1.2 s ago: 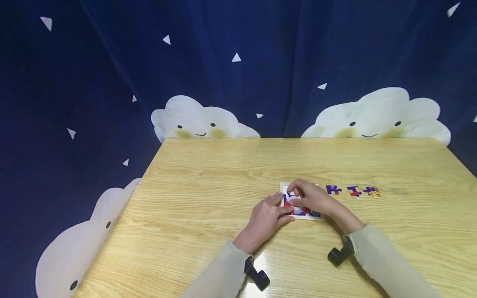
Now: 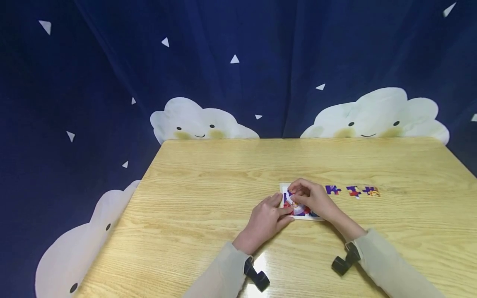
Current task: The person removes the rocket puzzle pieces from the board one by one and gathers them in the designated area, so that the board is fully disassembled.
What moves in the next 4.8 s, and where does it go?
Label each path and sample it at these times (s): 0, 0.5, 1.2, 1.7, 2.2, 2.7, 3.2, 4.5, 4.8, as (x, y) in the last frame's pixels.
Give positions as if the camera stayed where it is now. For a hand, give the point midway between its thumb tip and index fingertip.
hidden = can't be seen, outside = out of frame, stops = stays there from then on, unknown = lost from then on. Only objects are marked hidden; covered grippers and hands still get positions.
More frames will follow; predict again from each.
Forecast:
purple and white puzzle piece: (290, 199) (291, 198) (306, 200) (321, 201) (333, 204) (336, 205) (337, 206) (335, 208) hidden
right hand: (291, 193) (294, 191) (309, 193) (322, 195) (335, 198) (339, 199) (340, 199) (331, 198) (318, 199)

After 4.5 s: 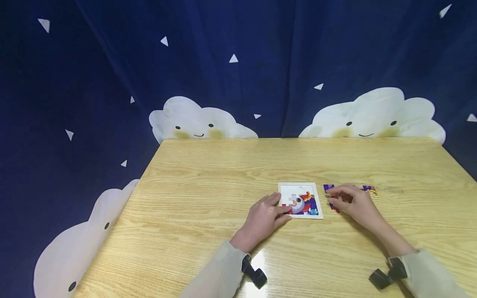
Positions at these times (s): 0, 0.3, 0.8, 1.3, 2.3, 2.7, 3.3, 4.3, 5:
white puzzle piece with rocket window: (297, 200) (297, 200) (297, 200) (297, 200) (298, 201) (298, 201) (298, 201) (304, 199) (331, 199)
right hand: (329, 197) (316, 198) (303, 199) (303, 200) (303, 199) (304, 199) (304, 199) (311, 195) (336, 195)

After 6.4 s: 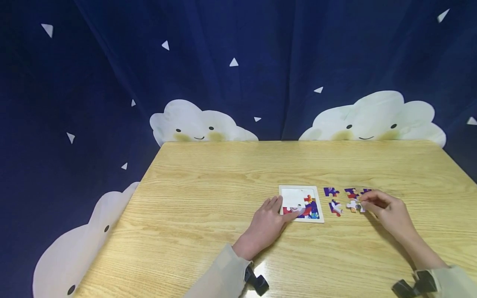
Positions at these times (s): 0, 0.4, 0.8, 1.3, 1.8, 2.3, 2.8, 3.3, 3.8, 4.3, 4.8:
right hand: (363, 201) (362, 202) (361, 202) (361, 202) (359, 199) (326, 204) (310, 203) (310, 203) (311, 203) (314, 200) (315, 194)

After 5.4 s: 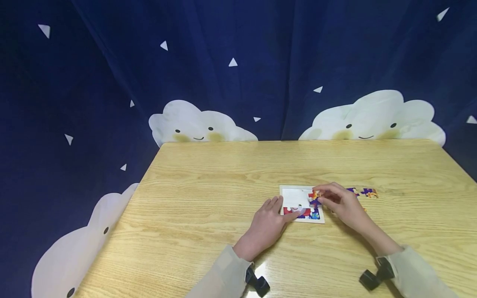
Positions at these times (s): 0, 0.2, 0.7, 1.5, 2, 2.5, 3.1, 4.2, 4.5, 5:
orange, red and purple puzzle piece: (315, 199) (319, 199) (333, 201) (356, 204) (369, 206) (379, 208) stops
right hand: (318, 194) (321, 194) (335, 195) (359, 198) (373, 200) (383, 201) (383, 201) (379, 202) (382, 200) (351, 206)

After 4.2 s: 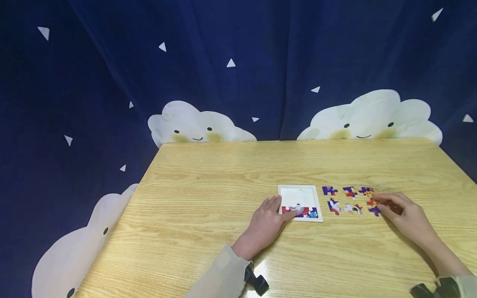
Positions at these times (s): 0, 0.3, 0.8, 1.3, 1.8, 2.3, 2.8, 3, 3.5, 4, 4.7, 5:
left hand: (297, 213) (295, 213) (289, 211) stops
right hand: (376, 200) (380, 199) (349, 205) (313, 207) (295, 211) (293, 211) (293, 211) (293, 211) (294, 211) (294, 212) (295, 206) (300, 208)

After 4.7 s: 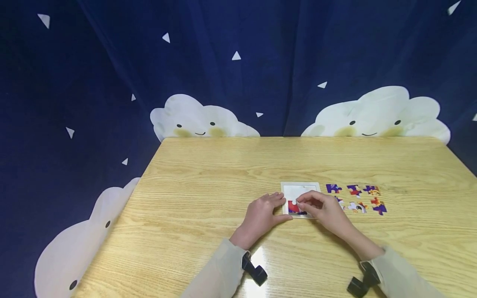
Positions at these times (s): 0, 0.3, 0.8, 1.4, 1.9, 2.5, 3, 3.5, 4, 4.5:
red corner puzzle piece: (294, 206) (298, 210) (311, 215) (324, 220) (337, 223) (342, 224) (342, 224) (341, 223) (340, 223) hidden
right hand: (299, 204) (304, 206) (316, 212) (329, 216) (344, 219) (348, 221) (349, 220) (349, 218) (343, 216) (318, 208)

